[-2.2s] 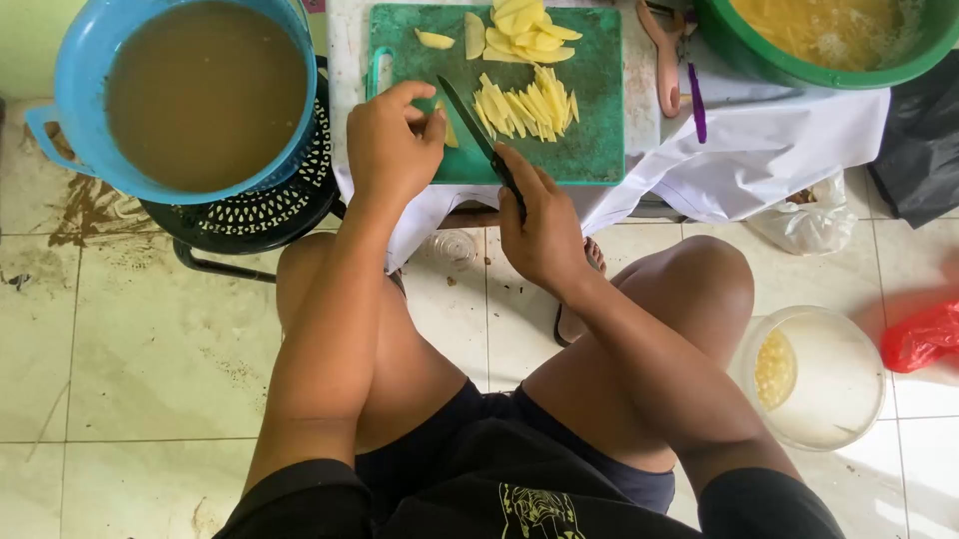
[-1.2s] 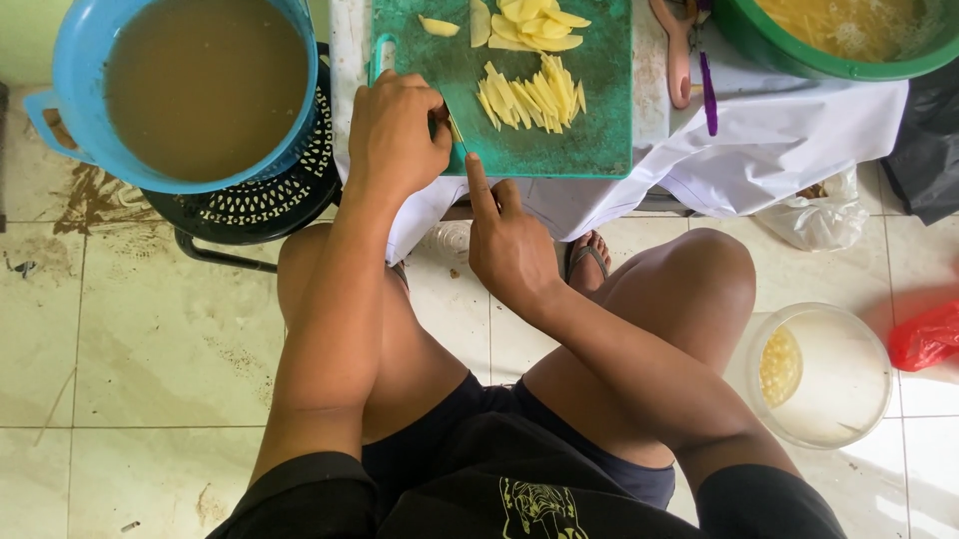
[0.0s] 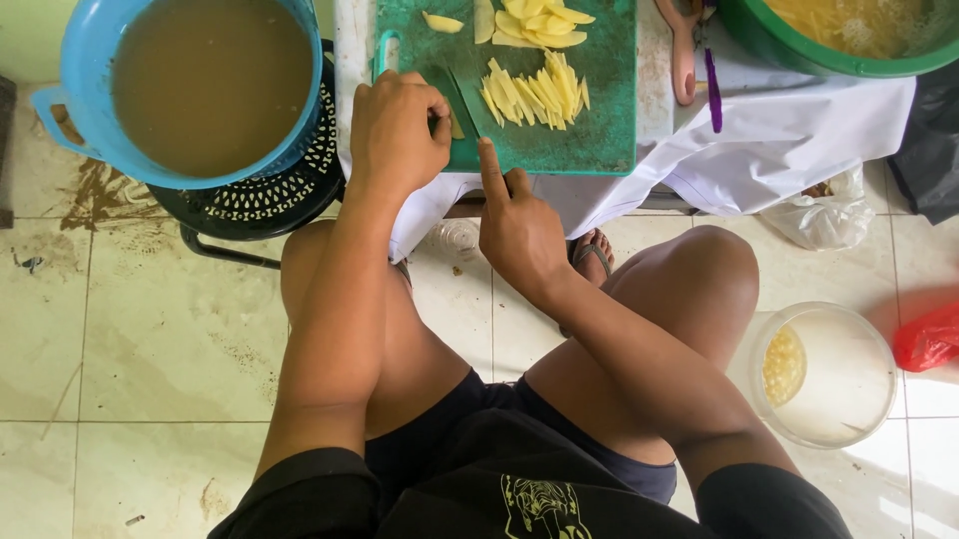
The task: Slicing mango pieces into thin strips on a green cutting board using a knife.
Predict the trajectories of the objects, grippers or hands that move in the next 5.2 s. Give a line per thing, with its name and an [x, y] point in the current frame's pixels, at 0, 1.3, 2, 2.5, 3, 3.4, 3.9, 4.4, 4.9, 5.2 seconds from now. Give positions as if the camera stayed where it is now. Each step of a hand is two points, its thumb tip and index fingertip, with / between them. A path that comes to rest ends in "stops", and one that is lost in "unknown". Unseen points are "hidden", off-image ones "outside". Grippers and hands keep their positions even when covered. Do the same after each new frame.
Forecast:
black-handled kitchen knife: [478, 132] [483, 123] [462, 140] [458, 135] [463, 127] [476, 154] [493, 129] [468, 137] [466, 140] [457, 123]
right hand: [497, 204]/[490, 142] [498, 198]/[496, 136] [480, 210]/[476, 149] [480, 208]/[471, 143] [487, 193]/[476, 134] [500, 218]/[490, 161] [513, 188]/[506, 138] [490, 202]/[480, 147] [488, 202]/[477, 148] [480, 192]/[470, 133]

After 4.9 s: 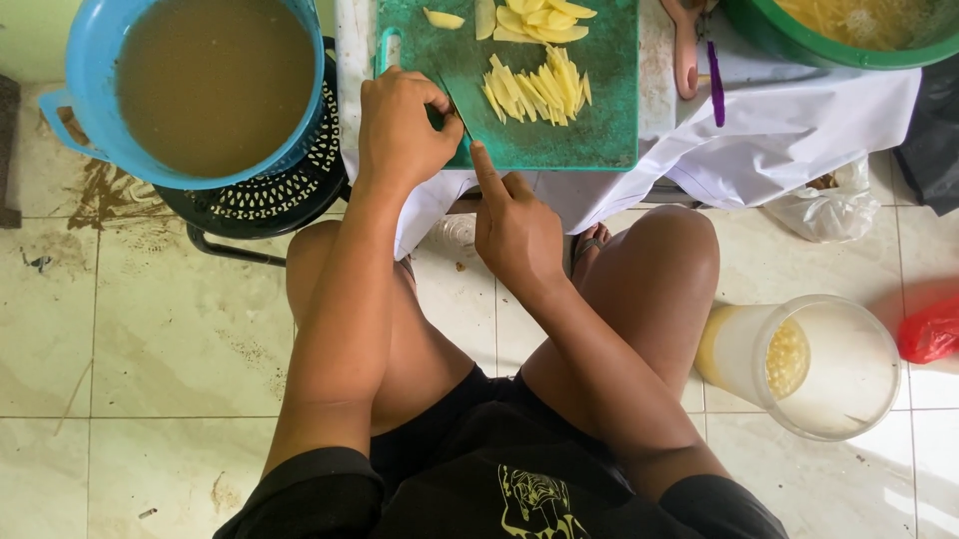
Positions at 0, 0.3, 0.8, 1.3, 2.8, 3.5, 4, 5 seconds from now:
black-handled kitchen knife: [470, 138] [461, 121] [477, 133] [469, 137] [462, 134] [478, 119] [468, 136] [489, 143]
right hand: [492, 198]/[481, 146] [484, 189]/[474, 131] [496, 199]/[491, 145] [487, 200]/[480, 147] [472, 202]/[474, 146] [493, 183]/[491, 128] [487, 205]/[482, 149] [514, 207]/[504, 154]

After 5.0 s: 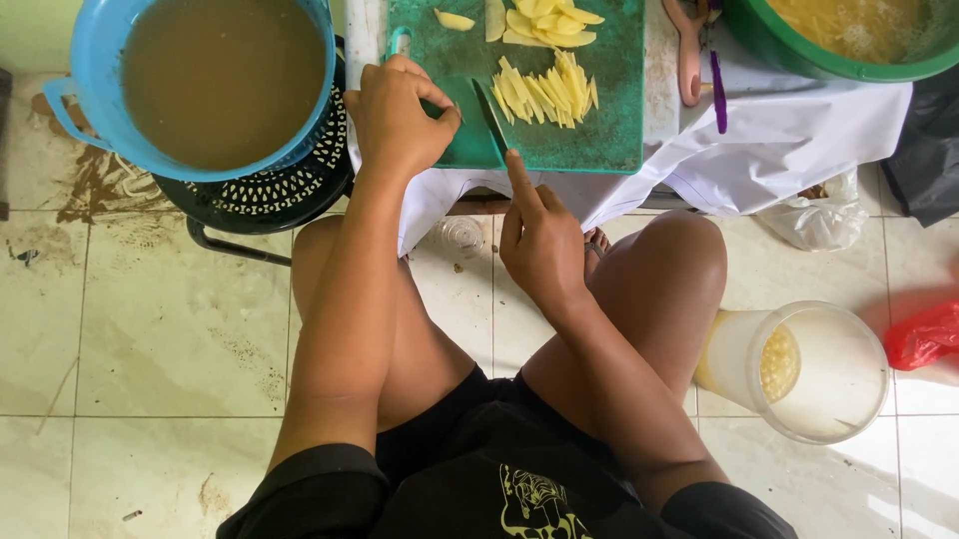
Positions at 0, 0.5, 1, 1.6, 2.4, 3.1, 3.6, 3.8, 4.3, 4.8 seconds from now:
black-handled kitchen knife: [501, 144] [507, 133] [567, 131] [569, 136] [649, 122] [694, 133] [675, 131] [673, 133] [535, 155] [495, 141]
pale yellow mango slice: hidden hidden hidden hidden hidden hidden outside outside [456, 103] [462, 113]
pile of thin mango strips: [545, 91] [545, 91] [566, 93] [568, 90] [548, 103] stops
left hand: [451, 112]/[448, 118] [417, 84]/[429, 65] [544, 136]/[540, 119] [560, 146]/[557, 126] [535, 48]/[544, 23] [592, 16]/[589, 26] outside outside [443, 93]/[449, 79] [451, 116]/[455, 120]
right hand: [523, 208]/[515, 154] [532, 195]/[519, 145] [583, 185]/[562, 142] [587, 192]/[566, 146] [652, 185]/[669, 128] [696, 194]/[717, 140] [678, 189]/[696, 137] [678, 192]/[697, 138] [553, 209]/[555, 159] [519, 198]/[509, 150]

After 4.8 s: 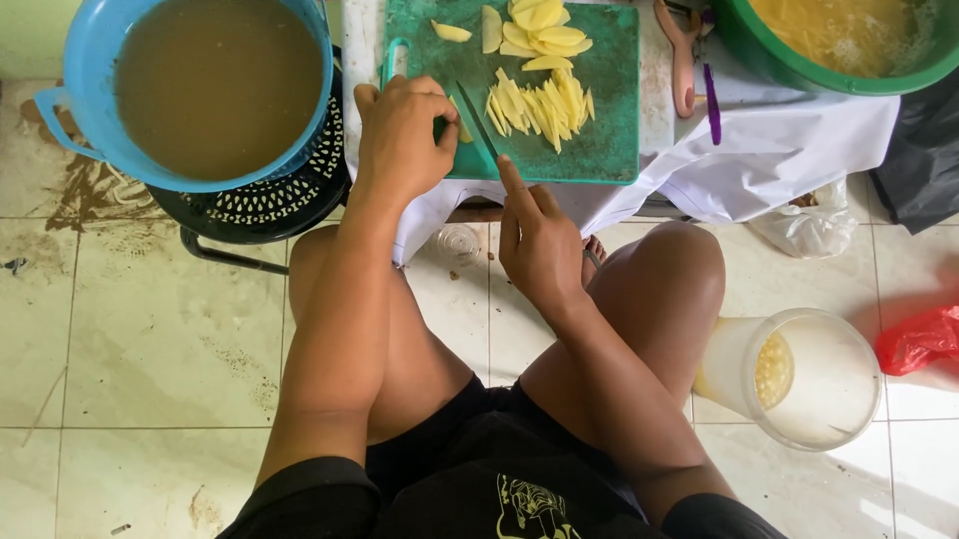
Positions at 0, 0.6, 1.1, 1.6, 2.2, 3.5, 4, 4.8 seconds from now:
black-handled kitchen knife: [493, 151] [474, 153] [482, 143] [472, 151] [481, 137] [488, 143] [470, 155] [474, 151]
right hand: [517, 208]/[507, 160] [498, 212]/[489, 160] [500, 204]/[493, 153] [493, 209]/[484, 160] [498, 197]/[492, 149] [504, 200]/[500, 153] [491, 213]/[482, 161] [493, 211]/[486, 160]

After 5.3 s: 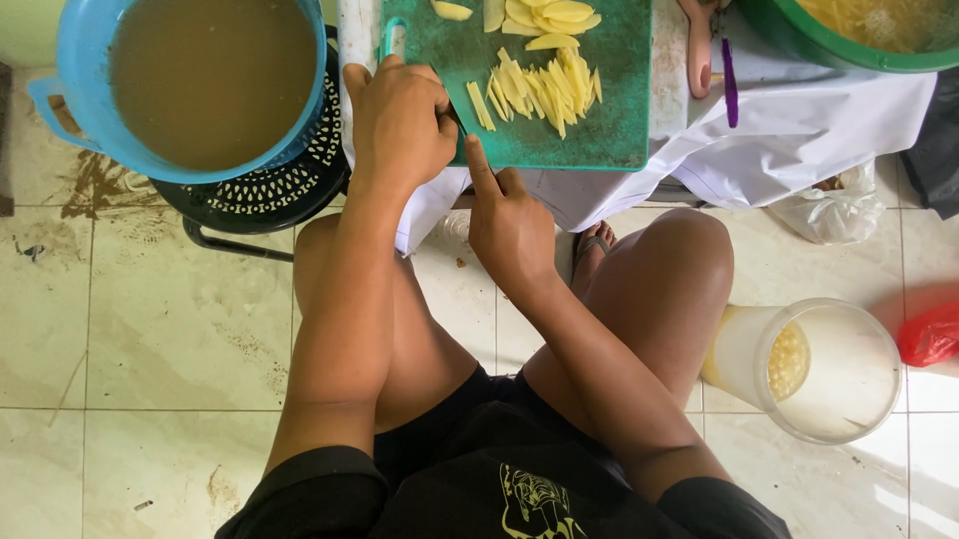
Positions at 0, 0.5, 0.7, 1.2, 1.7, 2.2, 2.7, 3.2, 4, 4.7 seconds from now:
black-handled kitchen knife: [465, 132] [473, 120] [479, 128] [469, 133] [479, 123] [494, 127] [632, 99] [668, 111] [607, 88] [598, 91]
left hand: [438, 114]/[438, 129] [438, 114]/[443, 127] [434, 104]/[433, 114] [425, 105]/[428, 116] [442, 113]/[442, 121] [401, 86]/[413, 82] [523, 32]/[528, 9] [549, 11]/[567, 5] outside outside
right hand: [489, 193]/[476, 140] [493, 180]/[484, 127] [507, 189]/[493, 134] [496, 193]/[483, 141] [506, 182]/[492, 131] [521, 187]/[509, 133] [633, 159]/[649, 100] [666, 168]/[686, 111] [609, 149]/[620, 89] [603, 148]/[612, 91]

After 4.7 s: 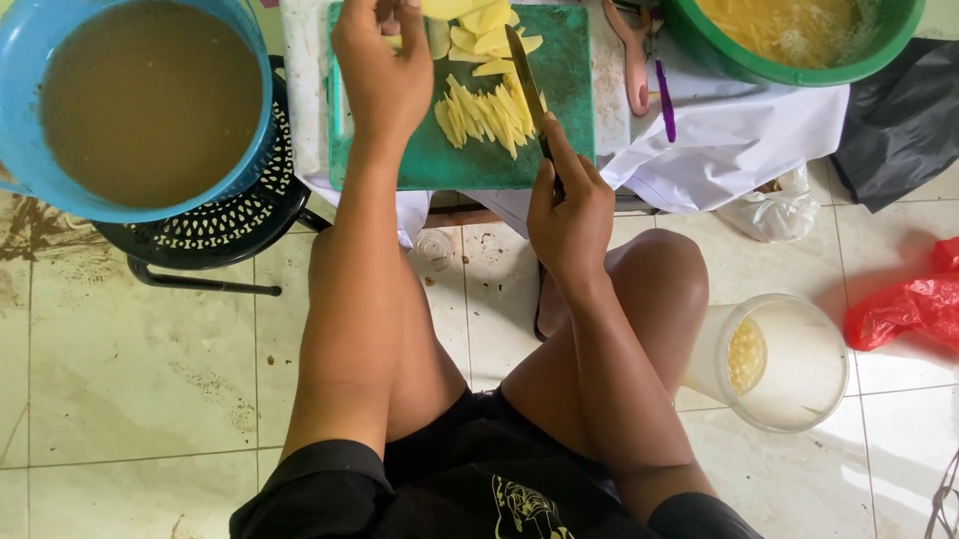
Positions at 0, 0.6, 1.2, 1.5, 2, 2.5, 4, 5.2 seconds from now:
black-handled kitchen knife: [538, 117] [444, 166] [430, 159] [421, 165] [413, 150] [421, 159] [415, 158] [411, 156]
pale yellow mango slice: [445, 7] [396, 133] [404, 140] [403, 140] [403, 140] [404, 141] [400, 142] hidden
left hand: outside [376, 115]/[385, 96] [385, 141]/[389, 145] [385, 140]/[390, 144] [382, 139]/[387, 142] [385, 139]/[391, 142] [380, 143]/[389, 143] [380, 145]/[384, 148]
right hand: [548, 169]/[550, 117] [474, 219]/[458, 171] [463, 216]/[443, 168] [455, 217]/[434, 171] [448, 207]/[427, 157] [454, 216]/[432, 170] [444, 210]/[428, 165] [445, 213]/[421, 162]

